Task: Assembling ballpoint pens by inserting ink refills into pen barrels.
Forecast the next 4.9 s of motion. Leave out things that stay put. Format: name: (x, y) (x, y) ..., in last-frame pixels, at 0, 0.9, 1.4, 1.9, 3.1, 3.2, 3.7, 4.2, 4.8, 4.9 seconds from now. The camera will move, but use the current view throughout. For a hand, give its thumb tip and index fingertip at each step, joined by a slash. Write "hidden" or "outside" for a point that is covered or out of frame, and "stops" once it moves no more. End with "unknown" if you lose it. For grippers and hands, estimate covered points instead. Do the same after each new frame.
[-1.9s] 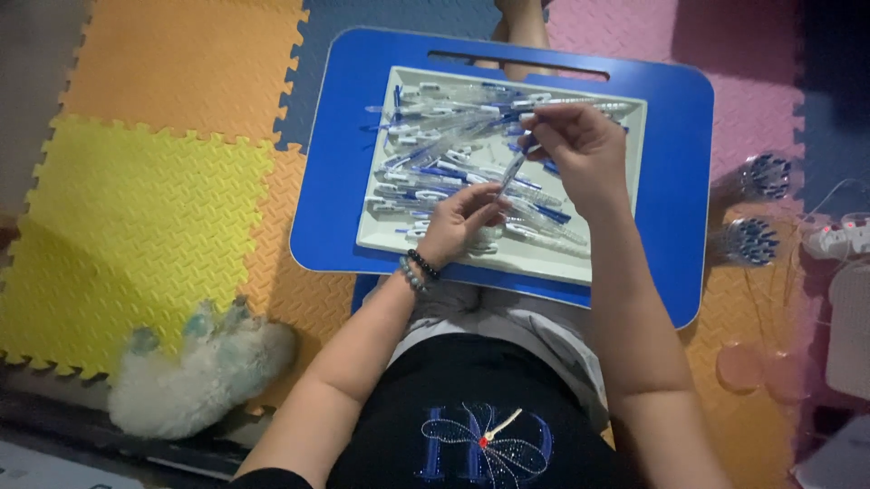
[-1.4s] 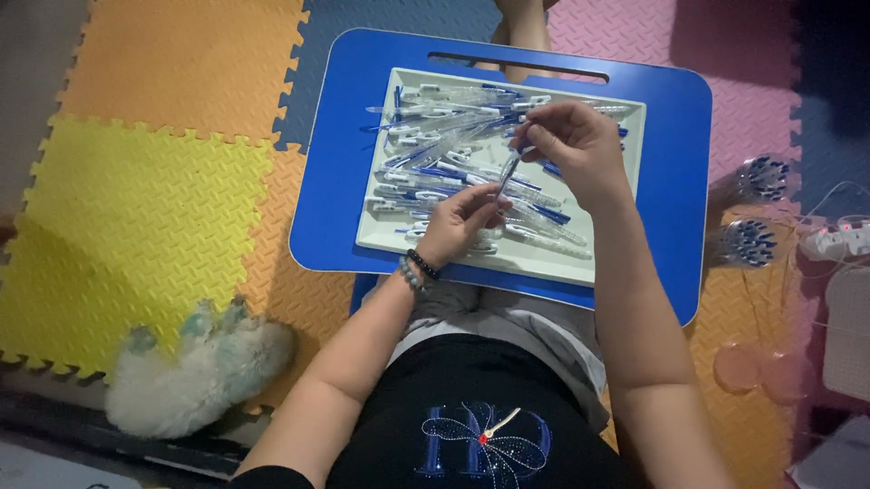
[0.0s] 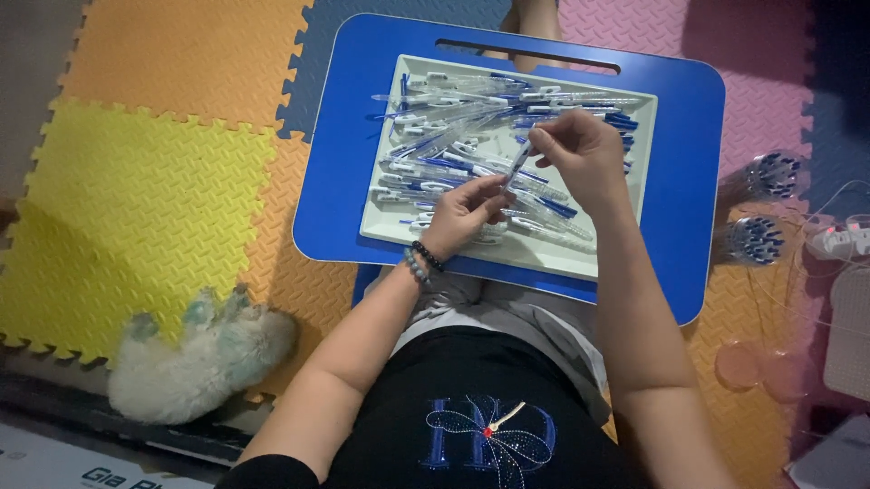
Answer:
clear pen with blue trim: (517, 166) (517, 165) (518, 166) (519, 169) (517, 163) (516, 166) (834, 190) hidden hidden hidden
right hand: (532, 133)/(539, 130) (536, 140)/(532, 140) (536, 141)/(535, 144) (538, 141)/(540, 151) (543, 128)/(540, 136) (535, 138)/(537, 130) (854, 185)/outside (765, 247)/(769, 236) (595, 186)/(602, 185) (567, 194)/(571, 191)

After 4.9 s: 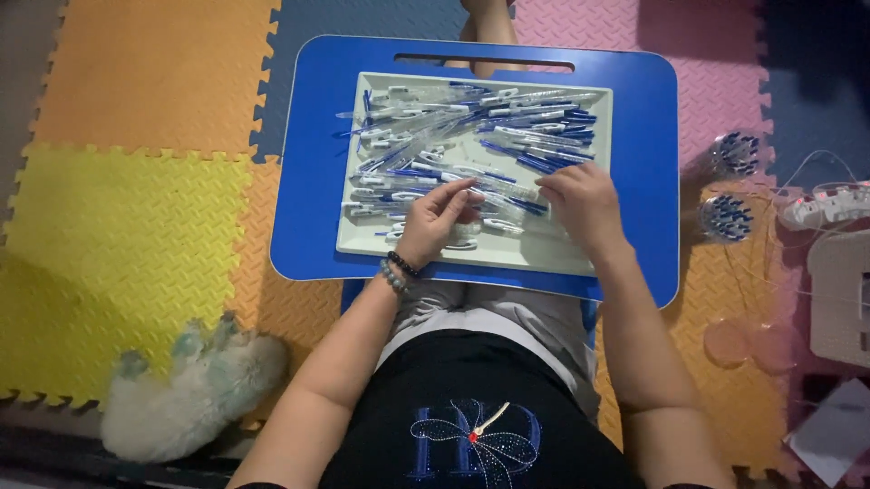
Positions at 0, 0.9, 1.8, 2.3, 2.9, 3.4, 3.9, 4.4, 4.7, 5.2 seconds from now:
left hand: (463, 194)/(475, 179) (462, 196)/(471, 181) (463, 196)/(473, 183) (464, 195)/(474, 180) (464, 196)/(474, 182) (469, 202)/(476, 180) (472, 201)/(476, 191) (475, 211)/(482, 193) stops
right hand: (539, 187)/(543, 184) (553, 196)/(556, 190) (550, 215)/(550, 212) (528, 213)/(526, 206) (538, 206)/(541, 201) (520, 185)/(521, 175) (486, 206)/(492, 196) (499, 153)/(506, 143) (495, 160)/(504, 148) (498, 163)/(503, 159)

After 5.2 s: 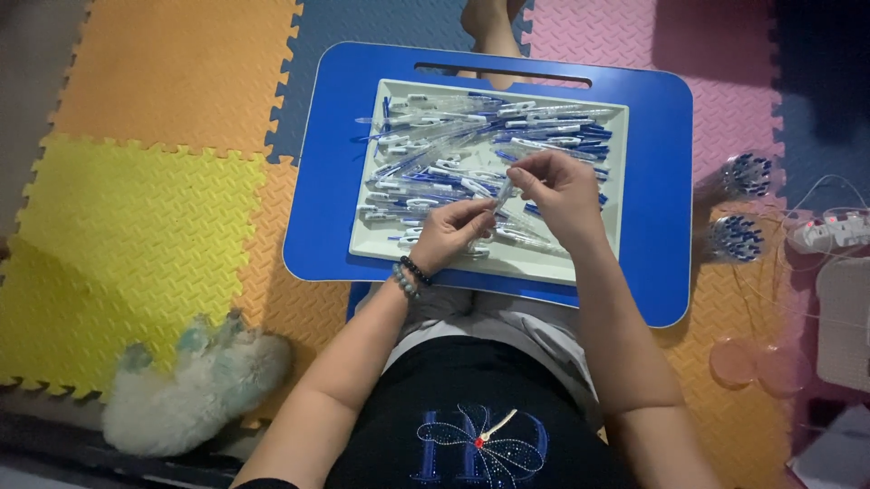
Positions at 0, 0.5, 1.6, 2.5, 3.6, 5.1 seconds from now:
clear pen barrel with white clip: (500, 200) (489, 193) (477, 186) (485, 187) stops
left hand: (488, 216)/(496, 200) (479, 205)/(489, 191) (470, 204)/(472, 172) (478, 208)/(482, 179) (485, 213)/(493, 186) (480, 207)/(489, 184)
right hand: (514, 173)/(519, 169) (559, 157)/(562, 152) (514, 160)/(518, 160) (520, 173)/(523, 172) (530, 106)/(548, 73) (568, 199)/(571, 189)

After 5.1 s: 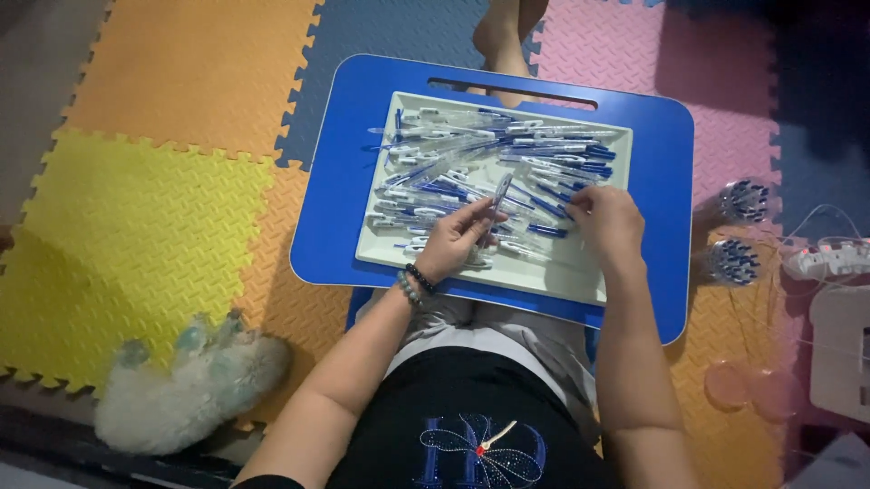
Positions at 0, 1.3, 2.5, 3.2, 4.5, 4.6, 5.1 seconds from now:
blue pen end piece: hidden (558, 160) (533, 161) (535, 156) (525, 164) stops
right hand: (573, 214)/(575, 205) (560, 172)/(568, 132) (545, 157)/(543, 150) (526, 162)/(537, 138) (529, 169)/(526, 148) (525, 167)/(523, 146) (520, 174)/(524, 150)

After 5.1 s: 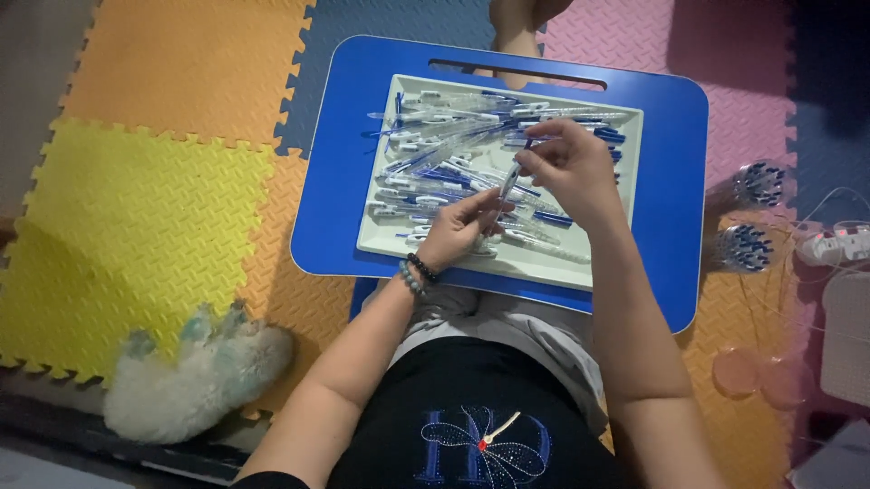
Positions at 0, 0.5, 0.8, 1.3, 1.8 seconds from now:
right hand: (524, 159)/(528, 133) (525, 157)/(530, 152) (528, 157)/(528, 153) (530, 161)/(533, 161) (535, 159)/(536, 162)

